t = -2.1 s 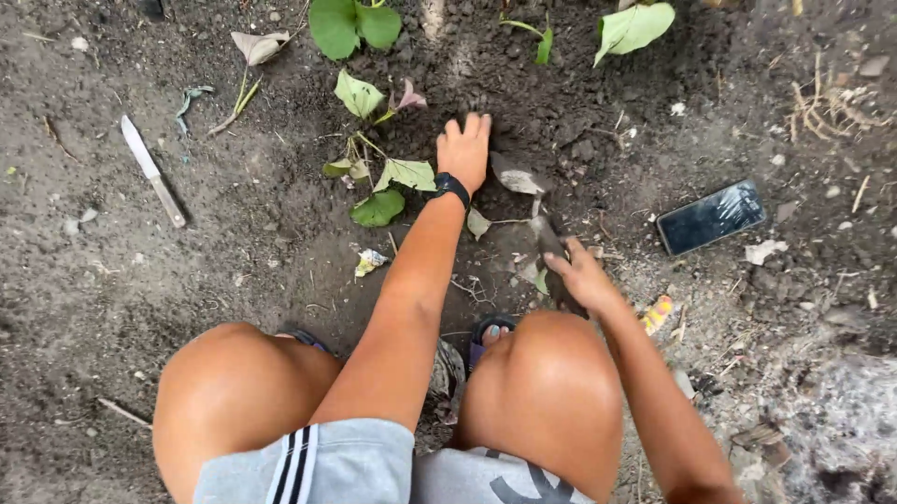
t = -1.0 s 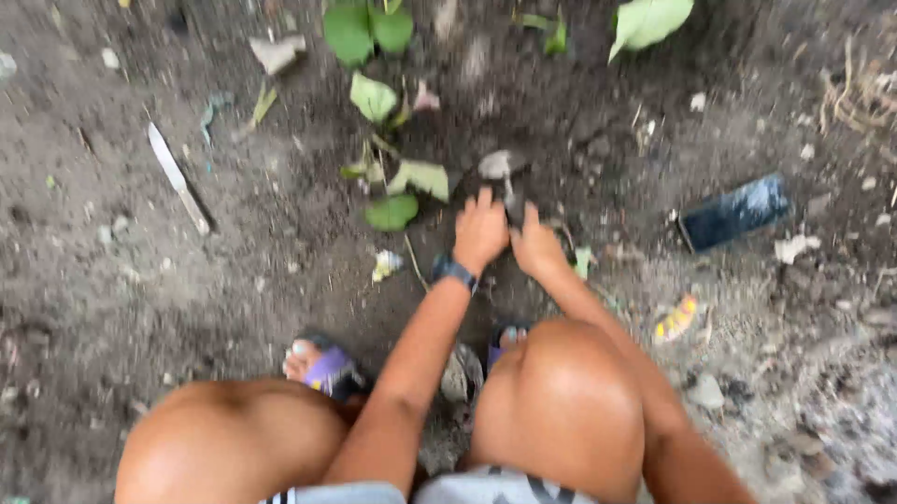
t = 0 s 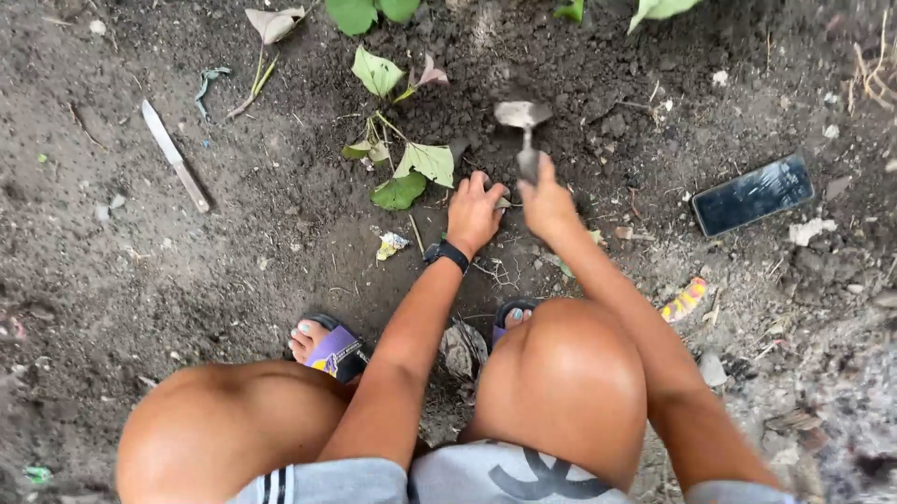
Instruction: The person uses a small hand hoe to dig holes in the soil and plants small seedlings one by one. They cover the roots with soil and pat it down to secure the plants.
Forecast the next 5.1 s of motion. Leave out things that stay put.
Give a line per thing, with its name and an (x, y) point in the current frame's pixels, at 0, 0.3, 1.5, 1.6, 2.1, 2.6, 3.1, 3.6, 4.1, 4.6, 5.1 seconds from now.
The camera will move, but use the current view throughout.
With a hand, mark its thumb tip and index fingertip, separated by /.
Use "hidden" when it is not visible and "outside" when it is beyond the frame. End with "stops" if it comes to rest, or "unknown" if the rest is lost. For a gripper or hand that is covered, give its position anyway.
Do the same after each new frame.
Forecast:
small hand hoe with wooden handle: (528, 158) (563, 182) (542, 185) (565, 194) (643, 180) stops
seedling with one pale green leaf: (502, 203) (503, 197) (501, 194) (501, 197) (545, 151) (596, 51) (571, 37) (542, 91) (540, 86) (525, 68) (502, 119)
left hand: (498, 220)/(498, 204) (485, 196)/(491, 184) (487, 192)/(498, 187) (487, 185)/(499, 180) (523, 131)/(542, 129) (513, 104)/(518, 100) (512, 134)/(513, 122) (472, 138)/(457, 97) (487, 168)/(472, 121) (473, 130)/(475, 92) (485, 124)/(491, 110)
right hand: (523, 196)/(542, 168) (565, 196)/(569, 186) (547, 203)/(547, 193) (567, 211)/(578, 192) (528, 177)/(535, 161) (536, 91)/(539, 86) (531, 123)/(533, 115) (508, 132)/(512, 125) (494, 133)/(499, 126) (498, 129)/(499, 114) (495, 126)/(493, 126)

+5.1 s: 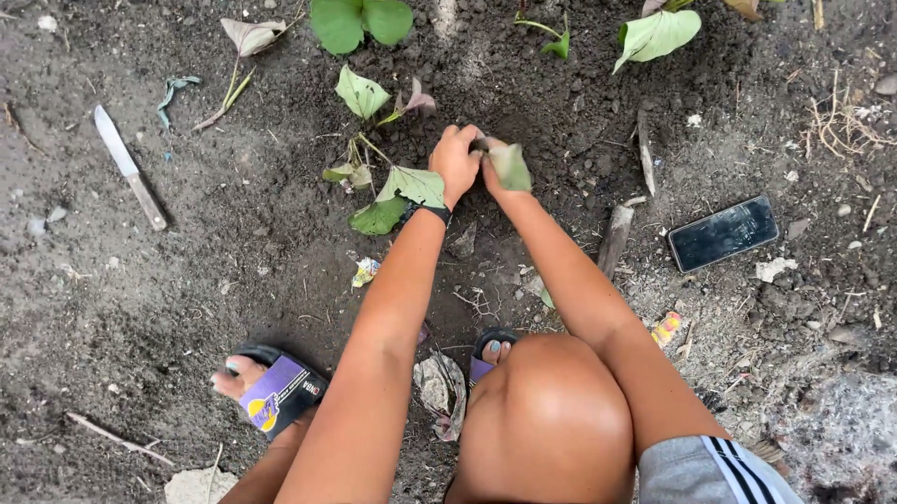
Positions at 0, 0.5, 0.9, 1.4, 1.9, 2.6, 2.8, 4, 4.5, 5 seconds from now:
seedling with one pale green leaf: (507, 165) (500, 172) (507, 145) (525, 151) stops
left hand: (474, 152)/(482, 138) (487, 149)/(494, 139) (489, 148)/(484, 152) (460, 153)/(464, 122) (466, 177)/(465, 146) (480, 172)/(484, 139) (481, 177)/(465, 115) (475, 147)/(483, 149) (480, 145)/(481, 131) (491, 199)/(476, 170)
right hand: (483, 152)/(481, 152) (517, 140)/(519, 92) (534, 125)/(538, 124) (525, 203)/(563, 149) (527, 156)/(531, 134) (498, 96)/(490, 72) (516, 143)/(499, 121) (503, 182)/(507, 166) (537, 165)/(540, 154) (510, 211)/(520, 186)

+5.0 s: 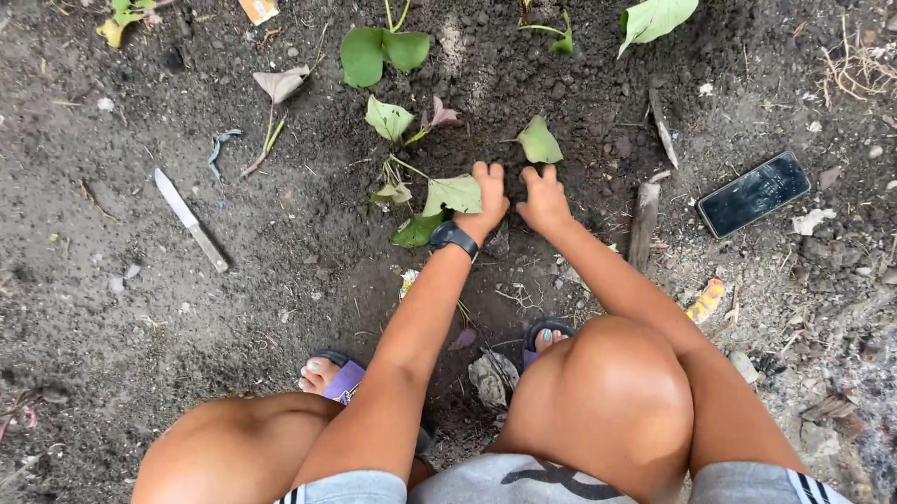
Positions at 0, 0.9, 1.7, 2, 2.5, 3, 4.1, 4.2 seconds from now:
left hand: (504, 193)/(486, 169) (490, 180)/(466, 167) (484, 171)/(466, 154) (484, 165)/(461, 158) (479, 162)/(466, 162) (484, 175)/(472, 163) (497, 153)/(495, 131) (490, 168)/(498, 145)
right hand: (524, 202)/(529, 177) (537, 169)/(538, 148) (520, 190)/(523, 179) (514, 179)/(522, 176) (509, 200)/(514, 173) (532, 144)/(535, 135) (532, 150)/(541, 145) (539, 163)/(549, 155)

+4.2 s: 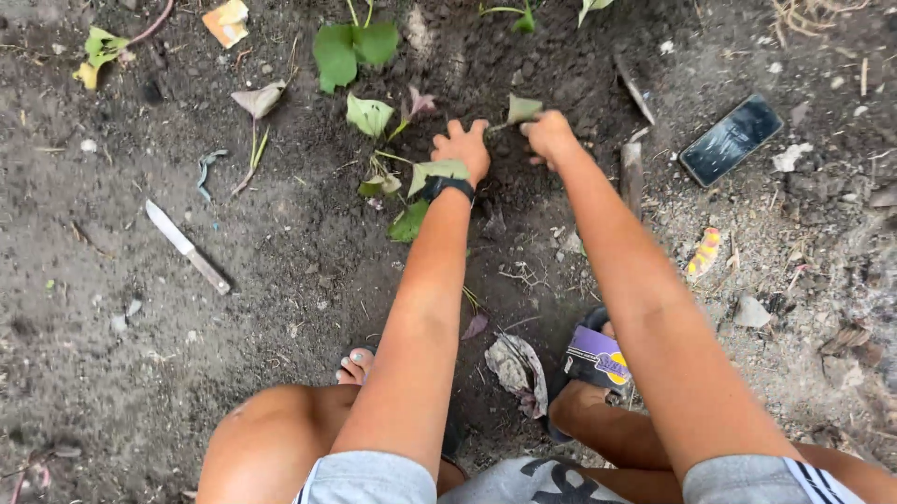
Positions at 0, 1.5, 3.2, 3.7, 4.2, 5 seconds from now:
cutting with a greyish-pink leaf: (258, 101) (258, 101) (258, 101) (265, 97) outside (603, 138)
purple-stemmed cutting with yellow and green leaves: (99, 53) (99, 53) hidden (185, 103) (409, 99) (568, 144)
left hand: (474, 147)/(477, 125) (495, 103)/(490, 106) unknown
right hand: (520, 132)/(528, 125) (514, 123)/(506, 106) (290, 149)/(264, 141) (285, 161)/(275, 145) (488, 87)/(474, 63) (615, 201)/(647, 177)

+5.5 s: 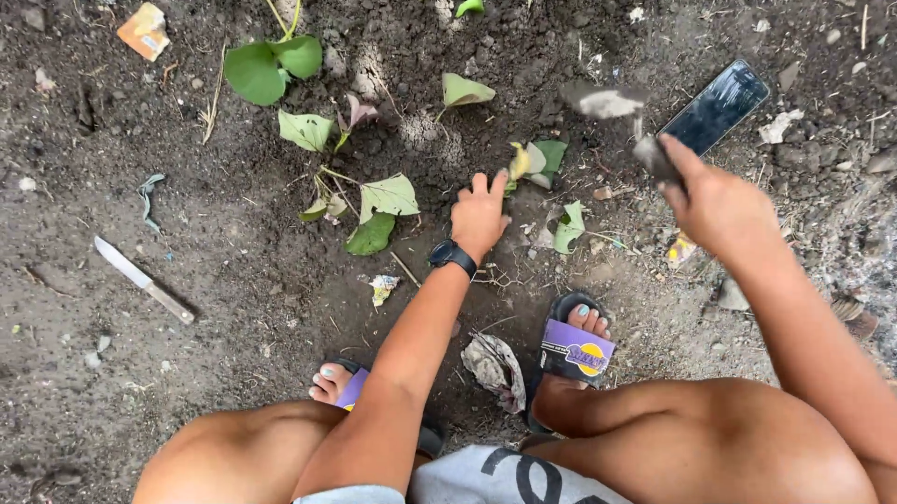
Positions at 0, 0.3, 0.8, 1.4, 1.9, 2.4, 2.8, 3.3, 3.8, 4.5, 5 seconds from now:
small hand hoe with wooden handle: (646, 147) (607, 149) (588, 99) (573, 148) (576, 179) (528, 198) (528, 198) (528, 198) (551, 184) (657, 150) (635, 139)
black smartphone: (715, 111) (715, 111) (715, 111) (715, 111) (715, 111) (708, 113) (739, 171) (749, 345) (758, 349) stops
cutting with a greyish-pink leaf: (534, 158) (541, 165) (541, 164) (540, 166) (530, 136) hidden hidden hidden hidden (500, 113) (508, 110)
purple-stemmed cutting with yellow and green leaves: (520, 165) (530, 177) (527, 174) (526, 176) (507, 127) (492, 130) (496, 128) (494, 127) (510, 129) (508, 140) (510, 137)
left hand: (506, 213)/(501, 171) (507, 229)/(512, 180) (509, 232)/(508, 179) (505, 231)/(508, 180) (512, 176)/(505, 157) (505, 181)/(497, 158) (501, 184)/(502, 164) (504, 181)/(501, 160) (532, 165)/(525, 147) (495, 215)/(492, 153) (493, 208)/(485, 149)
right hand: (665, 196)/(667, 150) (610, 184)/(616, 152) (598, 132)/(596, 103) (568, 173)/(576, 144) (581, 206)/(587, 170) (680, 105)/(768, 103) (715, 163)/(800, 161) (750, 308)/(812, 335) (546, 221)/(565, 212) (663, 190)/(676, 144) (637, 177)/(650, 136)

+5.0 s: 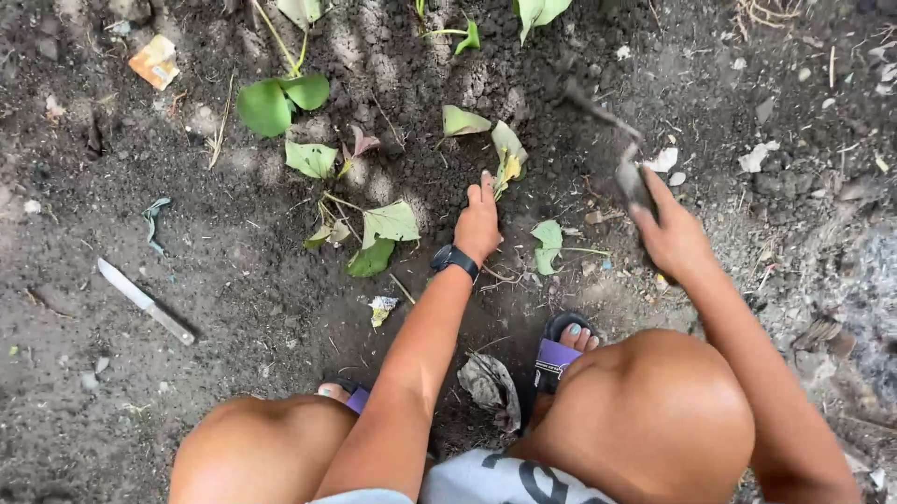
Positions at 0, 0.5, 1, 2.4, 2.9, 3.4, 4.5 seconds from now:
small hand hoe with wooden handle: (628, 172) (581, 220) (572, 224) (641, 187) (644, 138) (644, 203) (616, 230)
left hand: (492, 232)/(484, 176) (494, 210)/(487, 177) (490, 225)/(486, 182) (492, 226)/(486, 181) (491, 227)/(487, 182) (490, 227)/(487, 184) (491, 212)/(493, 183)
right hand: (631, 209)/(642, 170) (579, 242)/(595, 216) (570, 256)/(587, 220) (639, 220)/(648, 201) (638, 166)/(656, 133) (636, 237)/(653, 202) (624, 268)/(628, 235)

